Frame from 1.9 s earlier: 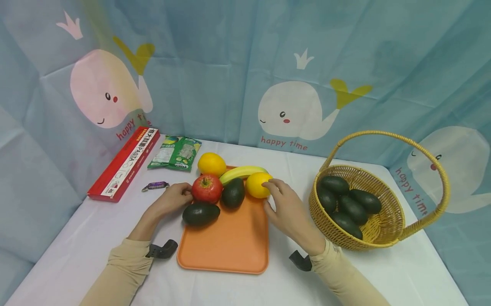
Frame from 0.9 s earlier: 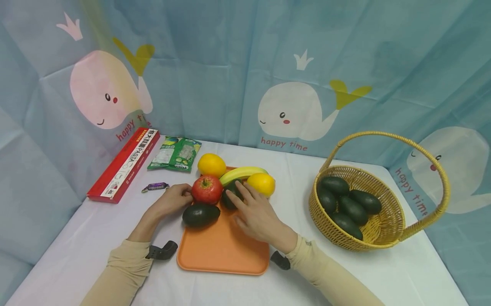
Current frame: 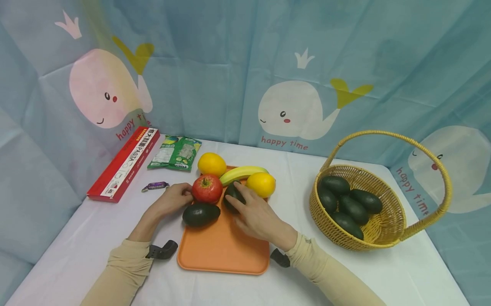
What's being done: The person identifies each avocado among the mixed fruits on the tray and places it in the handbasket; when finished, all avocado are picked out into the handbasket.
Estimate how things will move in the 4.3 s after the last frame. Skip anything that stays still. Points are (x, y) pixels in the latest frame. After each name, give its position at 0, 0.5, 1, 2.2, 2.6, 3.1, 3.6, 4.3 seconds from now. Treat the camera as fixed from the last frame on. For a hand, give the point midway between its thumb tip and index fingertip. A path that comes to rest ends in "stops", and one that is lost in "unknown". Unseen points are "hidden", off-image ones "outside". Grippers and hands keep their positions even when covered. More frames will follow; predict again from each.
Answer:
dark green avocado: (234, 197) (236, 204) (242, 214) (311, 188) (334, 191) (333, 196) stops
right hand: (226, 208) (228, 214) (232, 222) (308, 190) (333, 188) (330, 195) stops

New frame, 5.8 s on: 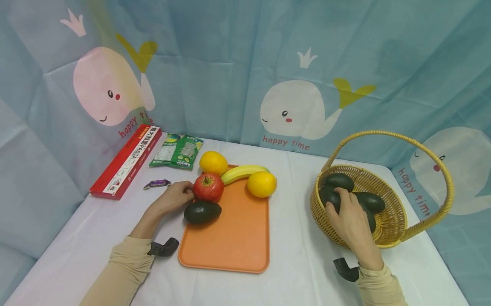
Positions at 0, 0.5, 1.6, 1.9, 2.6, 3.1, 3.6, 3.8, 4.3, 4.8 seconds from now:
dark green avocado: (333, 200) (335, 200) (341, 198) stops
right hand: (330, 197) (332, 198) (329, 206) (328, 205) (328, 206) (325, 200) (290, 194) (274, 196) (243, 204) (219, 210)

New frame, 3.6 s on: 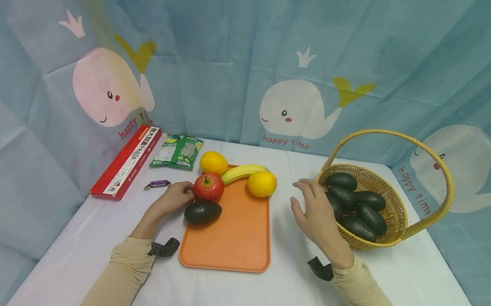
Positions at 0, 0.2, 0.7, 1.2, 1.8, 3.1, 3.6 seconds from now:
dark green avocado: (203, 212) (203, 212) (203, 212) (203, 212) (203, 212) (206, 221) (212, 224)
right hand: (290, 193) (274, 195) (244, 204) (219, 210) (201, 221) (197, 232) (202, 231)

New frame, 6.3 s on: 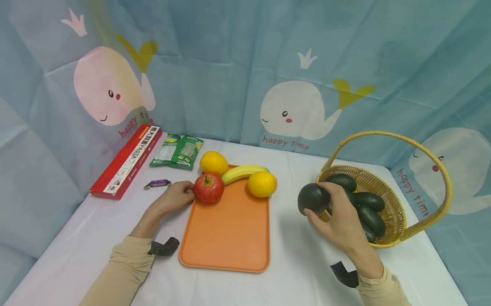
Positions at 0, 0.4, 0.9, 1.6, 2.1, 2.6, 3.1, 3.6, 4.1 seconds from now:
dark green avocado: (315, 199) (343, 201) (346, 209) (347, 212) (346, 213) (344, 213) (344, 214) (343, 215) hidden
right hand: (310, 200) (342, 201) (343, 209) (345, 214) (343, 215) (339, 212) stops

